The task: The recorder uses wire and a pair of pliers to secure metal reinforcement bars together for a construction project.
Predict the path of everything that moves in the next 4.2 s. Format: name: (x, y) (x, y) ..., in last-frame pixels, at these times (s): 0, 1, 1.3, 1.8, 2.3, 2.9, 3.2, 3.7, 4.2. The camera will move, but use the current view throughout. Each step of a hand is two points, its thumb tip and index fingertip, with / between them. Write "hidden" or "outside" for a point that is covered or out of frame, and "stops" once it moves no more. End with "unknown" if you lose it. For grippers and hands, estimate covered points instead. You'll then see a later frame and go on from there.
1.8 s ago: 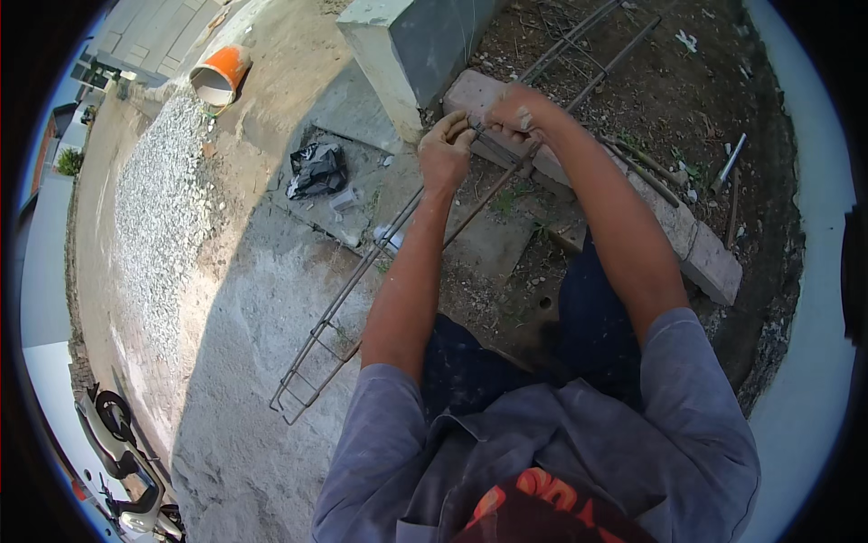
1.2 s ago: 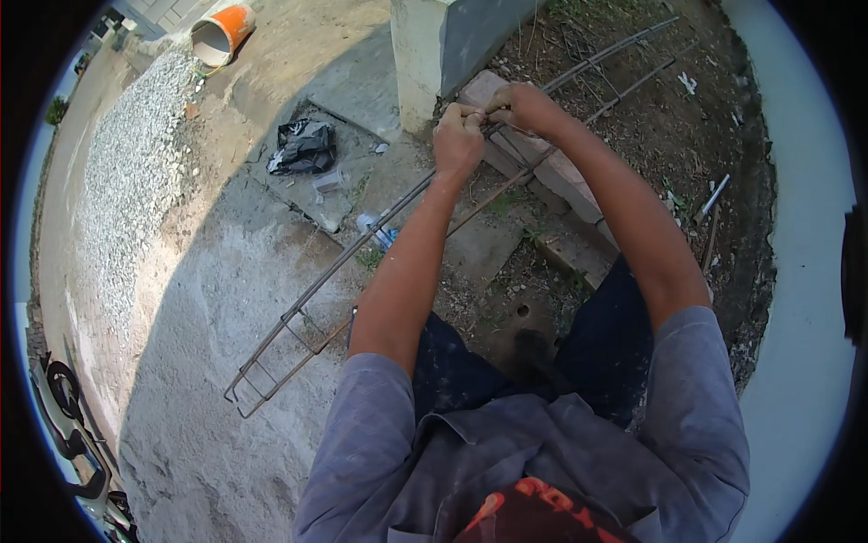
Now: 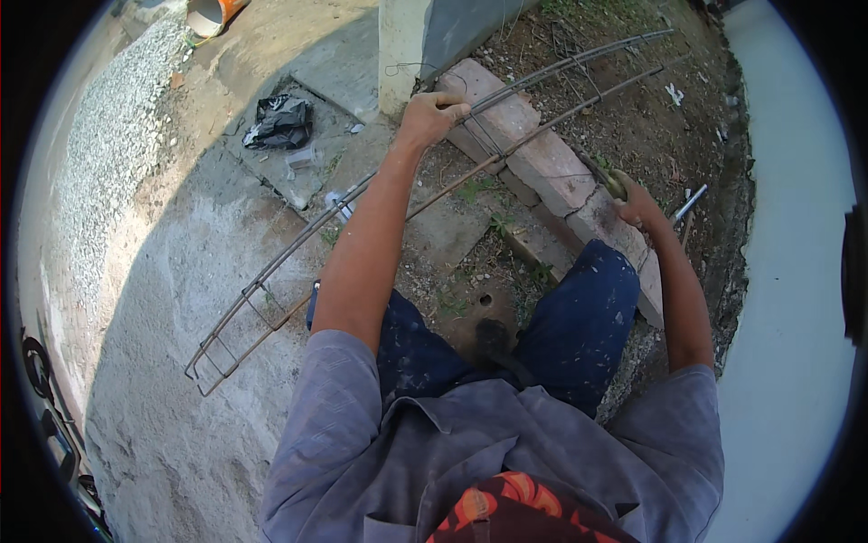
long-handled pliers with yellow-green grips: (605, 178) (421, 69) (423, 74) (409, 84) (475, 89) hidden hidden hidden (449, 54)
thin metal tie wire: (411, 73) (440, 50) (438, 50) (418, 73) (468, 104) hidden hidden hidden hidden
left hand: (467, 109)/(459, 101) (464, 117)/(466, 103) (464, 116)/(463, 100) (463, 119)/(464, 101) (465, 113)/(466, 99) (507, 101)/(491, 67) (503, 78)/(489, 59) (506, 52)/(497, 42) (501, 57)/(489, 48)
right hand: (617, 203)/(615, 168) (469, 53)/(440, 46) (469, 55)/(440, 48) (461, 66)/(424, 64) (520, 78)/(513, 63) (495, 62)/(495, 57) (451, 48)/(443, 39) (461, 44)/(459, 36) (493, 41)/(490, 31)

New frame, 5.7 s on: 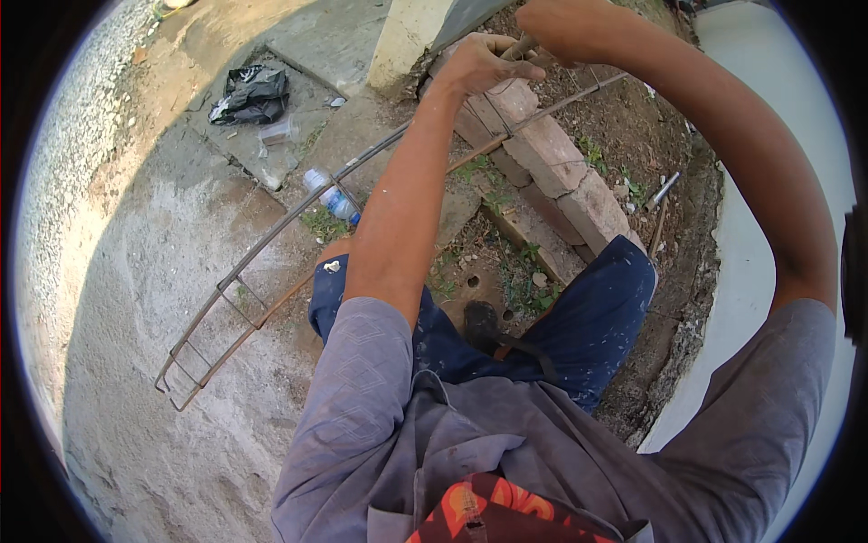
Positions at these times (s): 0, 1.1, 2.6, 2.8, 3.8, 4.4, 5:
long-handled pliers with yellow-green grips: (518, 49) (580, 186) hidden hidden (632, 206) stops
thin metal tie wire: hidden (438, 139) (484, 210) (479, 192) (396, 206) (401, 191) (380, 216)
left hand: (542, 83)/(528, 70) (455, 123)/(449, 141) (480, 216)/(465, 219) (467, 203)/(454, 203) (376, 214)/(359, 232) (389, 212)/(377, 227) (376, 202)/(358, 203)
right hand: (551, 39)/(556, 27) (619, 212)/(616, 205) (490, 226)/(475, 213) (496, 194)/(482, 181) (420, 200)/(413, 196) (410, 201)/(402, 192) (389, 225)/(378, 220)

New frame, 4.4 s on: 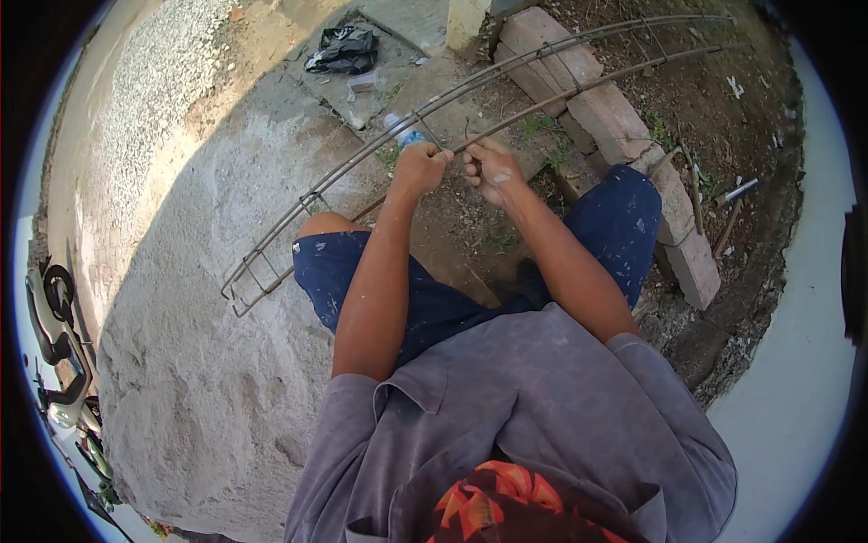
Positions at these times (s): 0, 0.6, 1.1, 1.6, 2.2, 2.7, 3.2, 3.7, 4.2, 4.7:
thin metal tie wire: (464, 136) (441, 154) (439, 160) (435, 168) (429, 163) (437, 163) (432, 161) (443, 161) (449, 161) (440, 180)
left hand: (450, 152)/(439, 165) (436, 138)/(422, 139) (430, 161)/(430, 167) (435, 187)/(430, 187) (417, 150)/(407, 155) (436, 166)/(432, 161) (427, 148)/(420, 148) (446, 167)/(434, 165) (444, 167)/(436, 158) (448, 189)/(451, 179)
right hand: (471, 145)/(465, 137) (449, 164)/(442, 159) (439, 167)/(441, 161) (441, 166)/(446, 161) (438, 162)/(443, 155) (444, 162)/(447, 158) (440, 163)/(446, 157) (445, 162)/(446, 162) (449, 158)/(447, 168) (438, 172)/(452, 170)

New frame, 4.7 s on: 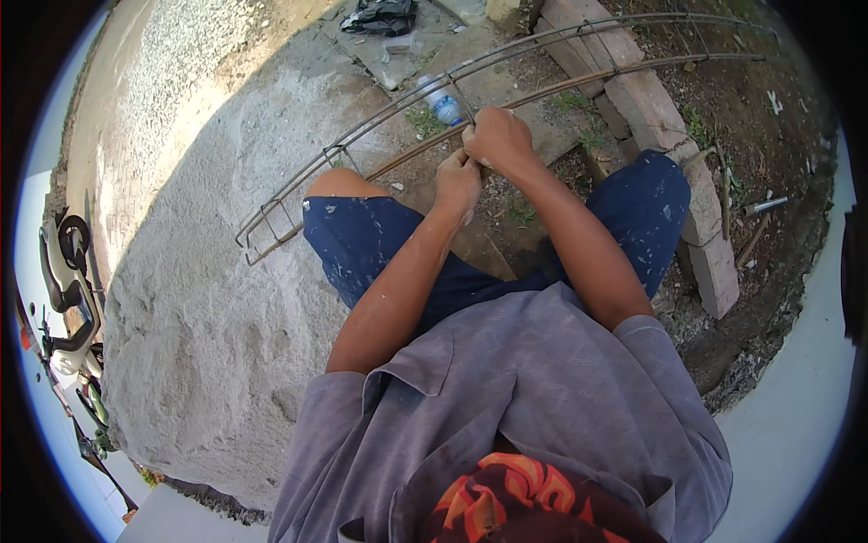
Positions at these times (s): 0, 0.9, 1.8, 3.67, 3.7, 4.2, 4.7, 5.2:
long-handled pliers with yellow-green grips: (724, 193) (724, 193) (726, 178) (517, 160) (517, 160) (510, 148) (507, 177) (520, 174)
thin metal tie wire: (469, 144) (479, 116) (463, 122) (487, 126) stops
left hand: (476, 154)/(481, 144) (471, 100)/(460, 110) (467, 109)/(460, 128) (491, 112)/(474, 128) (492, 112)/(475, 127) (493, 109)/(479, 127) stops
right hand: (468, 135)/(482, 135) (479, 118)/(472, 138) (723, 183)/(730, 181) (534, 194)/(527, 150) (534, 195)/(527, 150) (529, 177)/(528, 142) (504, 204)/(507, 187) (528, 204)/(527, 186)

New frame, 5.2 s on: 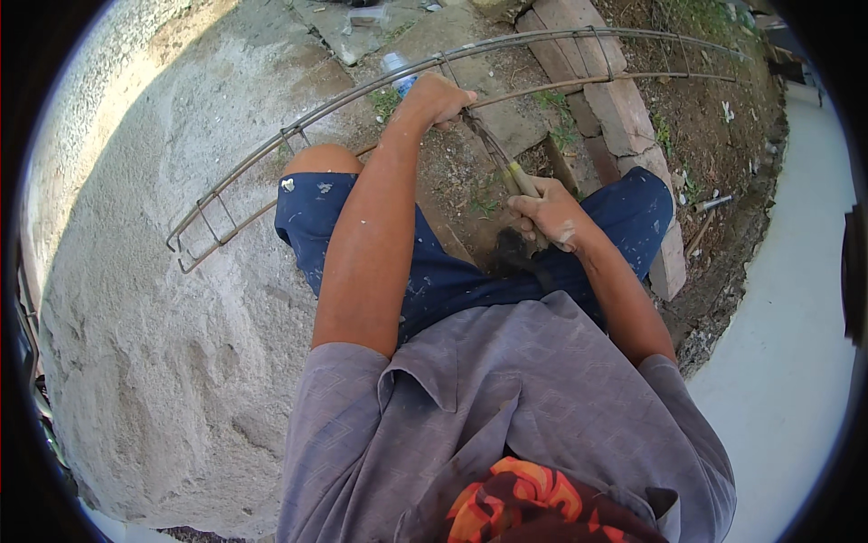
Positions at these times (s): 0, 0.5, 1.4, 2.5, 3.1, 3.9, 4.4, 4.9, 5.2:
long-handled pliers with yellow-green grips: (514, 171) (511, 172) (526, 161) (505, 172) (490, 183) (667, 137) (667, 167) stops
thin metal tie wire: (465, 110) (468, 109) (466, 111) (461, 105) (472, 115) (431, 100) (549, 115) (527, 136) (517, 132)
left hand: (476, 91)/(455, 116) (479, 92)/(456, 116) (476, 89)/(456, 116) (462, 87)/(443, 101) (477, 103)/(455, 117) (433, 88)/(430, 105) (540, 122)/(542, 133) (524, 124)/(513, 113) (515, 102)/(512, 95)
right hand: (512, 200)/(506, 180) (511, 206)/(504, 208) (530, 196)/(530, 189) (508, 217)/(518, 168) (493, 227)/(482, 206) (665, 174)/(683, 136) (580, 142)/(567, 118) (526, 155)/(516, 159) (515, 150)/(509, 144)

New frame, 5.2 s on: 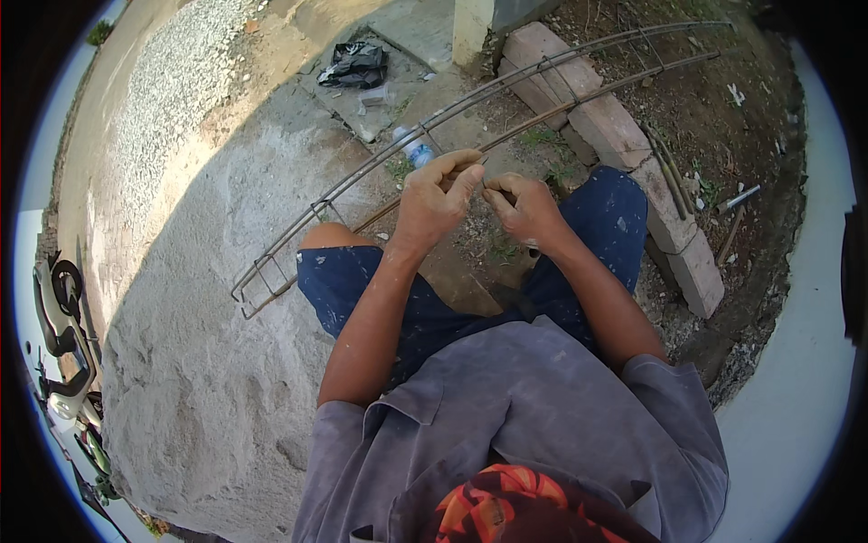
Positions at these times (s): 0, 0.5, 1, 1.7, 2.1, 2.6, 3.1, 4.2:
thin metal tie wire: (484, 179) (472, 166) (403, 109) (431, 117) (422, 118) (429, 134) (431, 134) (441, 124)
left hand: (466, 155)/(468, 149) (439, 135)/(451, 148) (397, 105)/(392, 116) (423, 105)/(425, 115) (409, 108)/(413, 114) (437, 145)/(431, 148) (425, 132)/(434, 144) (428, 117)/(430, 110)
right hand: (490, 195)/(488, 191) (484, 183)/(481, 176) (502, 142)/(506, 141) (442, 129)/(440, 127) (429, 125)/(433, 131) (424, 122)/(437, 133) (427, 122)/(442, 135) (445, 127)/(447, 125)

